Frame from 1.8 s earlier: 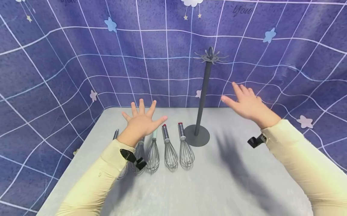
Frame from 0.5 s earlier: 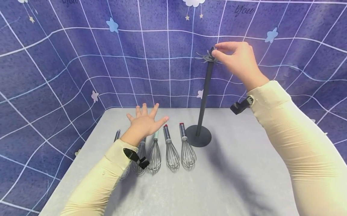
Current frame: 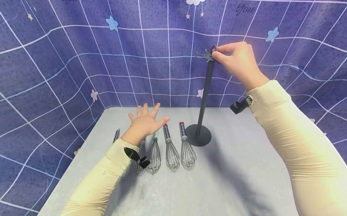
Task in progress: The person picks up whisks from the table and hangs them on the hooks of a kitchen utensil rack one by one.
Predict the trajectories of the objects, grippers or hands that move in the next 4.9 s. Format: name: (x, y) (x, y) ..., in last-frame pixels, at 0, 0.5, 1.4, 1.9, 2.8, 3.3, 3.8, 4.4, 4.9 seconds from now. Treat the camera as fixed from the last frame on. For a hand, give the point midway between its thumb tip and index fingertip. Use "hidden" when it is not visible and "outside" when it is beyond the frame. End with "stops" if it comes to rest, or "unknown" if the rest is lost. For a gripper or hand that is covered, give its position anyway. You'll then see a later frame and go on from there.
small steel whisk: (117, 136) (117, 136) (117, 136) (117, 136) (117, 136) (109, 147) (111, 145) (111, 137) (121, 126)
left hand: (160, 109) (160, 108) (120, 113) (109, 119) (105, 135) (107, 141) (110, 145) (111, 135) (120, 122)

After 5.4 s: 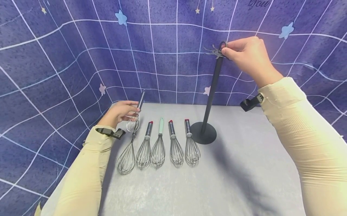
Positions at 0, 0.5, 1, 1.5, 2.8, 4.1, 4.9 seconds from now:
small steel whisk: (138, 110) (146, 103) (151, 98) (157, 94) (173, 84) (187, 78) (191, 79)
left hand: (136, 107) (143, 99) (149, 94) (155, 90) (170, 79) (184, 74) (186, 77)

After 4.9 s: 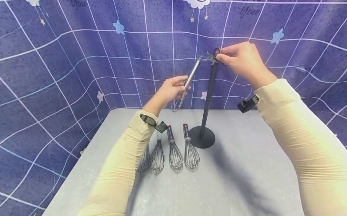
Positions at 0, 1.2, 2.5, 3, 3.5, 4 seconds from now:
small steel whisk: (187, 84) (194, 84) (200, 85) stops
left hand: (183, 82) (189, 84) (188, 86) (165, 86) (145, 93) (136, 103)

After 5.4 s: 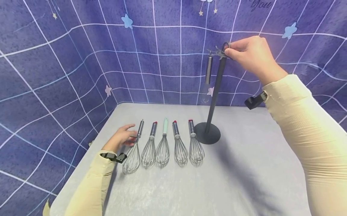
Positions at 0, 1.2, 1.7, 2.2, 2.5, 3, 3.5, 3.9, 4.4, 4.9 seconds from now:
long steel whisk: (136, 145) (135, 142) (137, 134) (140, 127) (144, 121) (148, 115) (155, 107) (164, 103) (169, 101) (174, 99)
left hand: (132, 129) (134, 133) (134, 125) (138, 117) (141, 113) (146, 107) (153, 101) (161, 97) (167, 95) (172, 93)

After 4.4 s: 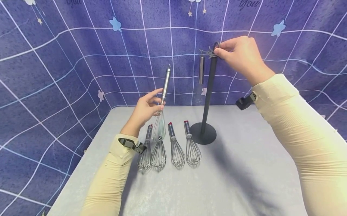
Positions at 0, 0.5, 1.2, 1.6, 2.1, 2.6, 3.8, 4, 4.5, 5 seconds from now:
long steel whisk: (162, 104) (166, 102) (176, 97) (180, 94) (183, 94) (188, 94) (197, 92) (199, 89) stops
left hand: (160, 97) (164, 95) (173, 91) (178, 89) (181, 89) (185, 90) (192, 101) (190, 102) (170, 104) (145, 112)

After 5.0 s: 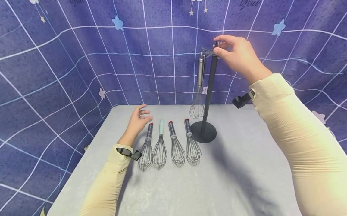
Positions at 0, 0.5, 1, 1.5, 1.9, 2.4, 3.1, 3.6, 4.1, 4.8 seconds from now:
red-tipped steel whisk: (147, 145) (147, 145) (147, 145) (148, 144) (149, 144) (147, 137) (156, 120) (162, 112) (172, 102) (184, 92)
left hand: (146, 110) (142, 124) (142, 132) (144, 134) (146, 135) (143, 127) (151, 110) (158, 101) (167, 93) (179, 83)

